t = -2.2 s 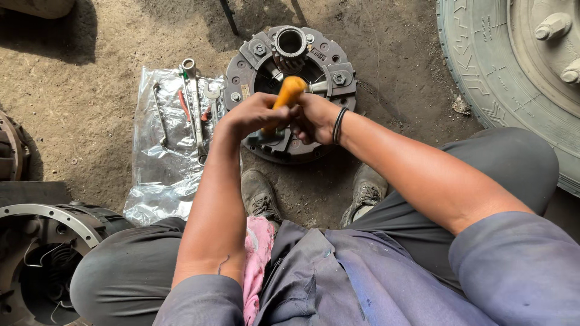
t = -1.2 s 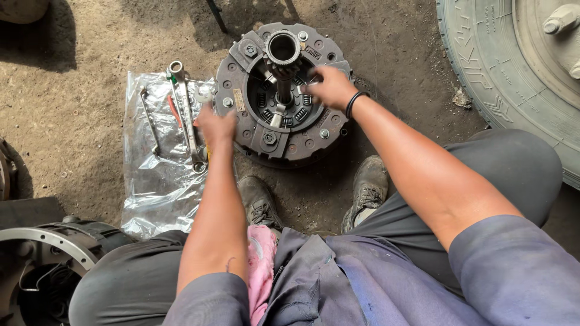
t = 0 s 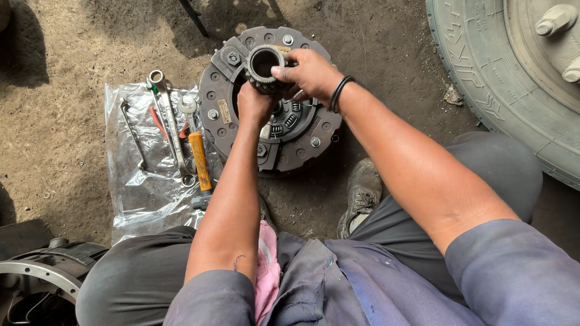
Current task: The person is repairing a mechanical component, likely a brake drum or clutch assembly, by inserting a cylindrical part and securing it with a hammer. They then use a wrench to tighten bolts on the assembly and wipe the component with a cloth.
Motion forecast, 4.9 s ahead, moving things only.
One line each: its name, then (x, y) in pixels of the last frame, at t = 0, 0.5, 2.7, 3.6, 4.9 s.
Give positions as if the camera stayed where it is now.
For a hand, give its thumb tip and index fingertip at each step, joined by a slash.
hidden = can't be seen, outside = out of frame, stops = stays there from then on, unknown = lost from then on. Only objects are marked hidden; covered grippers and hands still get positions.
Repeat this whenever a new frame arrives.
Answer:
splined steel gear shaft: (267, 76) (268, 76) hidden (170, 199) (170, 199)
left hand: (285, 91)/(271, 85) (286, 90)/(270, 86) (162, 157)/(156, 161) (231, 121)/(217, 121) (278, 117)/(267, 110)
right hand: (275, 71)/(277, 72) (277, 72)/(278, 73) (306, 121)/(313, 105) (339, 101)/(343, 99) (325, 134)/(334, 130)

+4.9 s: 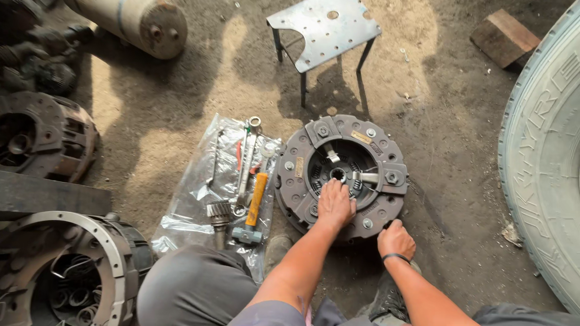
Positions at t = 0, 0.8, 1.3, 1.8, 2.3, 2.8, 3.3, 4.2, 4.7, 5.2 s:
slim double-ended ring wrench: (216, 158) (216, 158) (216, 158) (216, 158) (216, 158) (216, 158) (216, 158) (214, 155) (262, 122) (365, 164)
left hand: (354, 200)/(345, 190) (359, 199)/(350, 190) (341, 194)/(331, 183) (343, 200)/(331, 183) (345, 214)/(332, 188) (345, 214)/(337, 195) (272, 174)/(261, 168) (222, 178)/(219, 177) (281, 148)/(279, 144) (361, 199)/(364, 191)
right hand: (385, 229)/(395, 229) (389, 232)/(390, 233) (396, 235)/(397, 235) (396, 234)/(396, 234) (394, 237)/(395, 238) (371, 214)/(387, 195) (348, 200)/(357, 187) (339, 194)/(343, 190) (344, 194)/(349, 194) (376, 171)/(369, 171)

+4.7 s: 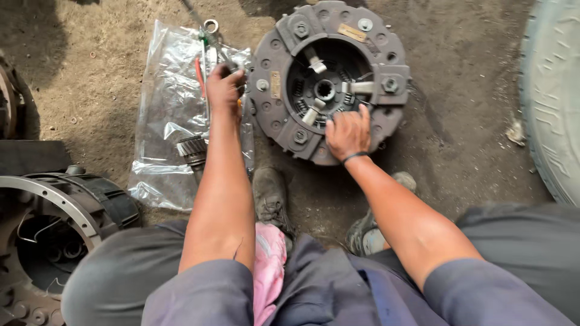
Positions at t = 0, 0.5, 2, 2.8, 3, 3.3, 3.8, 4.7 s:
slim double-ended ring wrench: (207, 36) (350, 85) (395, 155) (397, 158) (397, 155) (380, 154) (346, 160) (299, 114)
left hand: (242, 71)/(238, 66) (346, 130)/(350, 119) (355, 139)/(335, 127) (353, 141)/(332, 131) (353, 140)/(333, 123) (348, 142)/(334, 118) (331, 117)/(324, 121) (273, 98)/(255, 89)
right hand: (328, 122)/(333, 121) (364, 91)/(356, 90) (363, 139)/(375, 147) (364, 141)/(374, 148) (364, 139)/(376, 148) (362, 135)/(363, 152) (331, 145)/(333, 151) (338, 137)/(333, 127)

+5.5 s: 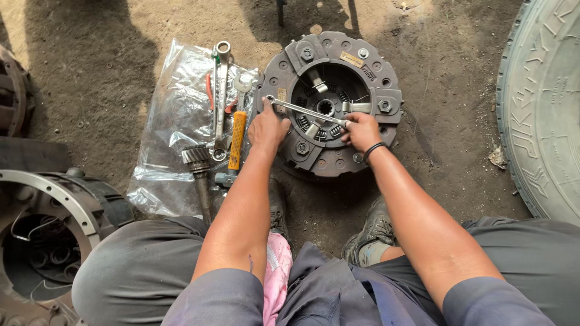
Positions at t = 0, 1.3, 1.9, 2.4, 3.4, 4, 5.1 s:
slim double-ended ring wrench: (309, 112) (308, 111) (299, 131) (300, 163) (345, 145) (319, 155) (323, 151)
left hand: (287, 122)/(260, 97) (280, 128)/(258, 92) (281, 129)/(264, 96) (295, 135)/(276, 127) (295, 142)/(292, 138) (292, 145)/(295, 141) (315, 130)/(307, 133)
right hand: (347, 121)/(342, 118) (348, 120)/(344, 118) (328, 160)/(324, 162) (315, 197)/(314, 199) (343, 145)/(341, 159) (320, 155)/(325, 169) (323, 157)/(324, 154)

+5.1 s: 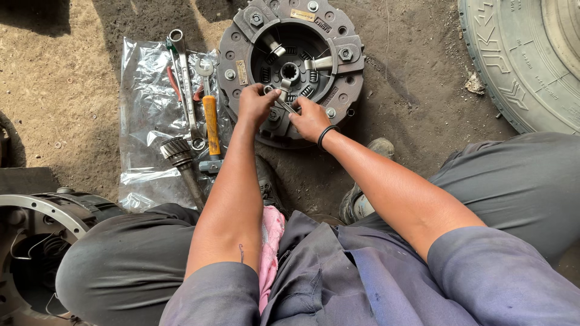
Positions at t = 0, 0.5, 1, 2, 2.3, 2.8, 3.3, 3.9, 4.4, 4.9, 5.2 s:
slim double-ended ring wrench: (292, 110) (285, 120) (291, 116) (291, 115) (289, 116) (283, 113) (278, 110) stops
left hand: (279, 90)/(273, 96) (249, 87)/(245, 100) (231, 84)/(238, 101) (257, 91)/(251, 98) (257, 94)/(252, 103) (254, 94)/(243, 105) (249, 91)/(238, 99) (243, 104)/(234, 110) (239, 108)/(230, 121) (230, 116)/(228, 117) (231, 119)/(227, 122)
right hand: (291, 115)/(294, 112) (291, 122)/(297, 127) (296, 117)/(305, 124) (296, 124)/(307, 121) (298, 125)/(305, 116) (296, 116)/(304, 115) (291, 114)/(297, 114) (293, 104)/(307, 96) (311, 97)/(324, 98) (312, 107)/(314, 99) (311, 108)/(313, 100)

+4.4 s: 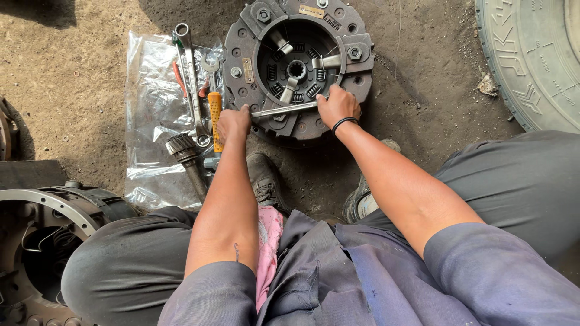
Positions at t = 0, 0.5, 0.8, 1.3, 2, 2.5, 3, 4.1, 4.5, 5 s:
slim double-ended ring wrench: (284, 110) (280, 111) (282, 112) (282, 114) (281, 111) (283, 111) (284, 115) (307, 103) (212, 107) (199, 98)
left hand: (245, 105)/(236, 118) (236, 114)/(234, 115) (237, 116)/(233, 120) (236, 110)/(236, 108) (240, 98)/(235, 103) (240, 102)/(237, 104) (240, 111)/(237, 112) (306, 106)/(286, 116) (226, 122)/(220, 125) (206, 115)/(197, 117)
right hand: (318, 96)/(331, 97) (318, 107)/(320, 98) (317, 107)/(319, 99) (315, 116)/(319, 112) (311, 113)/(319, 114) (311, 113)/(318, 112) (312, 115)/(318, 114) (327, 81)/(326, 91) (303, 122)/(310, 123) (305, 134)/(313, 129)

